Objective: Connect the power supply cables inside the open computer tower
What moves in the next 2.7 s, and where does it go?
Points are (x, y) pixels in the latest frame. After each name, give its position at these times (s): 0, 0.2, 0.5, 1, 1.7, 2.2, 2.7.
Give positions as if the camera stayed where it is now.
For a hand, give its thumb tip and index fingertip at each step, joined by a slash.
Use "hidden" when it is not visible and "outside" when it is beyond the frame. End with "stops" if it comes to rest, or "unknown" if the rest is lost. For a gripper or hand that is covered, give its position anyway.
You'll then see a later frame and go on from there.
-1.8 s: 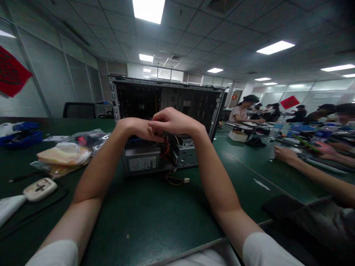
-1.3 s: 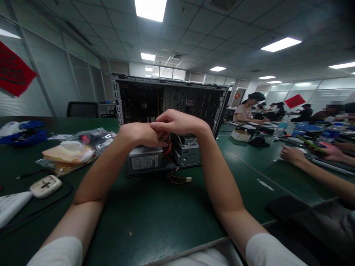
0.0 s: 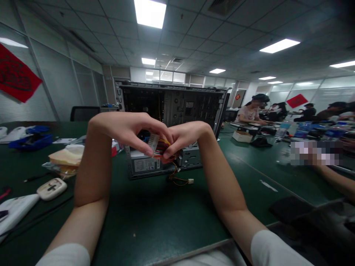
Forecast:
multicolored power cable bundle with white 24-pin connector: (164, 144) (166, 141) (166, 140) (163, 142) (168, 150) stops
left hand: (155, 156)/(168, 143) (151, 159)/(172, 133) (157, 152)/(175, 132) (154, 146)/(163, 131) (117, 114)/(117, 112) (122, 120)/(124, 115) (123, 128)/(127, 123)
right hand: (164, 162)/(164, 162) (169, 157)/(164, 160) (164, 155)/(160, 158) (158, 155)/(158, 157) (142, 131)/(147, 132) (143, 129)/(147, 129) (145, 128)/(149, 129)

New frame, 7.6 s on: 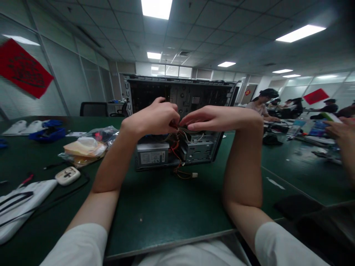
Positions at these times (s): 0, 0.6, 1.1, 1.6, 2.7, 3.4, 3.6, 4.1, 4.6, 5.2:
multicolored power cable bundle with white 24-pin connector: (176, 135) (176, 135) (173, 132) (176, 141) (164, 140) (169, 145) (176, 148) (177, 149) (161, 132) (171, 142)
left hand: (176, 130)/(174, 130) (177, 134)/(174, 134) (173, 135)/(167, 136) (176, 146)/(175, 148) (164, 141)/(155, 140) (157, 155)/(164, 150) (172, 156)/(169, 147) (171, 157)/(178, 150) (142, 116)/(139, 114) (135, 113)/(128, 115)
right hand: (189, 133)/(177, 130) (181, 137)/(177, 135) (175, 136)/(174, 135) (182, 145)/(178, 145) (168, 150)/(171, 151) (169, 149)/(172, 152) (172, 148)/(173, 151) (172, 150)/(171, 151) (160, 134)/(167, 140) (149, 124)/(155, 129)

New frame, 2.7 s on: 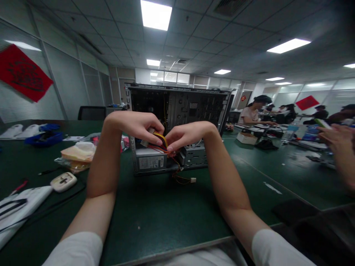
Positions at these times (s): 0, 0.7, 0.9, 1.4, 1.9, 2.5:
multicolored power cable bundle with white 24-pin connector: (163, 145) (168, 150) (175, 153) (177, 154) (160, 137) (170, 147)
left hand: (164, 147)/(155, 145) (157, 161)/(163, 155) (171, 161)/(168, 153) (170, 163)/(177, 155) (142, 122)/(139, 119) (135, 118)/(128, 120)
right hand: (167, 155)/(170, 156) (169, 154)/(171, 157) (171, 153)/(172, 156) (171, 155)/(170, 156) (159, 139)/(166, 145) (149, 129)/(154, 134)

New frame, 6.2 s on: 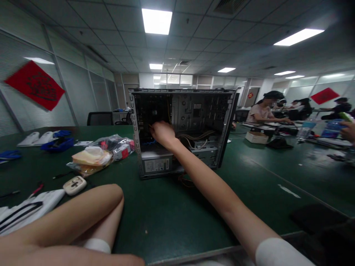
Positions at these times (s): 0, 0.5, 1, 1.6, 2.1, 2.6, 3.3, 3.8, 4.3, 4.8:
multicolored power cable bundle with white 24-pin connector: (173, 153) (175, 150) (175, 146) (174, 140) (168, 142) (168, 146) (176, 142) (173, 141) (169, 141) (169, 142)
right hand: (151, 129)/(154, 131) (153, 123)/(157, 127) (171, 125)/(175, 133) (169, 129)/(172, 130) (171, 148)/(172, 149) (175, 162)/(177, 158) (188, 157)/(181, 153) (180, 157)/(181, 149) (172, 150)/(179, 152) (173, 153)/(181, 152)

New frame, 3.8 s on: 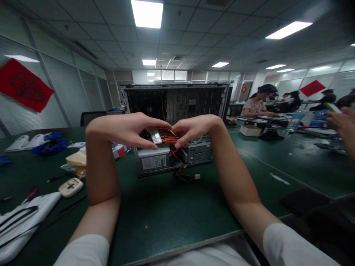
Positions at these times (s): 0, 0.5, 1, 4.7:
multicolored power cable bundle with white 24-pin connector: (169, 137) (165, 137) (165, 138) (171, 148)
left hand: (158, 148)/(174, 128) (156, 148)/(172, 132) (162, 142)/(165, 141) unknown
right hand: (176, 152)/(177, 145) (168, 146)/(175, 148) (168, 149)/(177, 148) (150, 128)/(153, 128)

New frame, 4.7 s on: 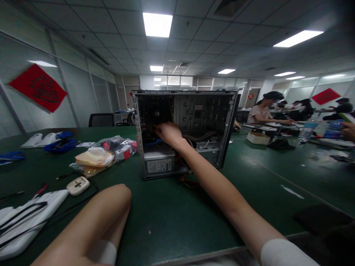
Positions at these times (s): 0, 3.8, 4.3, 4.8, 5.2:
multicolored power cable bundle with white 24-pin connector: (176, 151) (176, 153) (177, 154) (180, 151) (178, 144)
right hand: (157, 131)/(160, 131) (155, 132)/(159, 133) (154, 129)/(157, 130) (161, 126)/(159, 125) (178, 117)/(177, 120)

